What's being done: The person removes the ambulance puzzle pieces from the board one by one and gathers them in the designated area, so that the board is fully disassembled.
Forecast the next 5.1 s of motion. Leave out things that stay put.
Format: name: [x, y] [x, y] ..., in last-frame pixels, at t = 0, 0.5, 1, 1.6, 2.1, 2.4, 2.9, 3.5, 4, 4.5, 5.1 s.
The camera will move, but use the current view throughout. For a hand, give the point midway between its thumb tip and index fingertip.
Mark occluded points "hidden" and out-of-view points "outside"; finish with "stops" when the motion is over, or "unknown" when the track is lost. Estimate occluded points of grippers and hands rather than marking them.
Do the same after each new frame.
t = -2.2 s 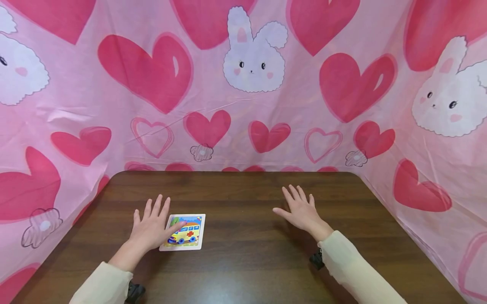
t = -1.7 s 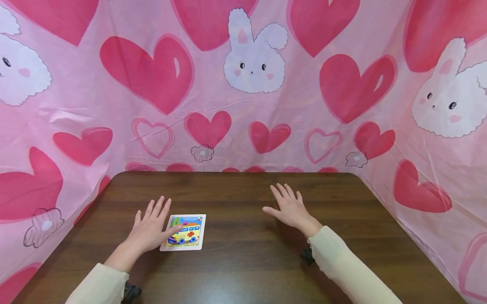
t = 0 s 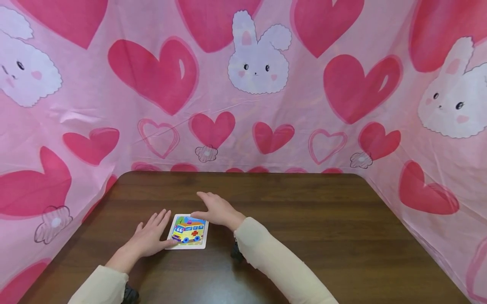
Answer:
green puzzle piece with tree: [180, 220] [180, 220] [180, 220] [180, 220] [181, 221] [181, 221] [181, 221] [181, 220] [180, 220] [199, 210] [228, 207]
right hand: [192, 206] [176, 221] [178, 227] [179, 229] [178, 228] [178, 227] [179, 227] [179, 222] [182, 219] [200, 209] [230, 206]

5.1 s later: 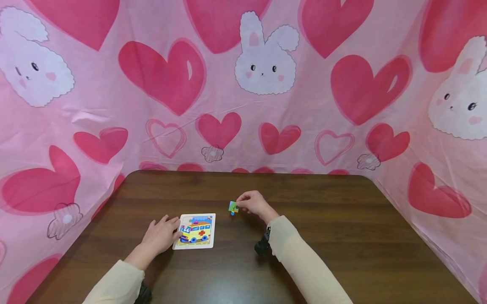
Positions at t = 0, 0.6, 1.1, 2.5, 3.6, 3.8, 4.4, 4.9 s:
green puzzle piece with tree: [234, 207] [245, 212] stops
right hand: [236, 206] [247, 210] [247, 211] [237, 201] [196, 217] [193, 220] [190, 225] [189, 227]

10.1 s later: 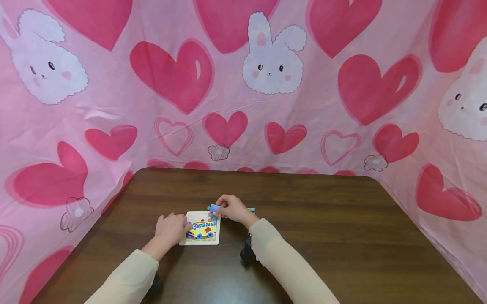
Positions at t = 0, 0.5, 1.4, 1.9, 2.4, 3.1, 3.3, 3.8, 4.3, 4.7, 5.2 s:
blue puzzle piece with pink siren: [215, 209] [238, 199] [263, 208] stops
right hand: [214, 212] [239, 201] [265, 207] [266, 210] [265, 211] [248, 200] [239, 199] [219, 211] [207, 224] stops

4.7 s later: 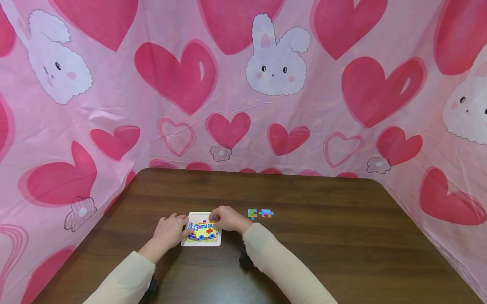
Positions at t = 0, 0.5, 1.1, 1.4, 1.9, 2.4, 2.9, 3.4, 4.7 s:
blue and orange corner puzzle piece: [215, 218] [215, 218] [215, 218] [215, 218] [213, 216] [224, 208] [247, 199] [269, 199] [280, 214]
right hand: [209, 227] [209, 228] [210, 225] [209, 223] [209, 218] [223, 209] [247, 199] [270, 199] [282, 214]

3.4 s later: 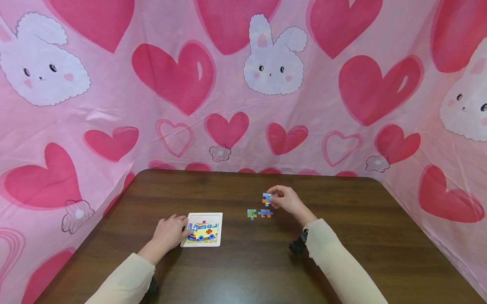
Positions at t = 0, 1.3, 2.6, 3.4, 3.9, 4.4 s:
blue and orange corner puzzle piece: [268, 198] [279, 214] stops
right hand: [268, 198] [281, 213] [273, 202] [227, 200] [202, 217] [195, 229]

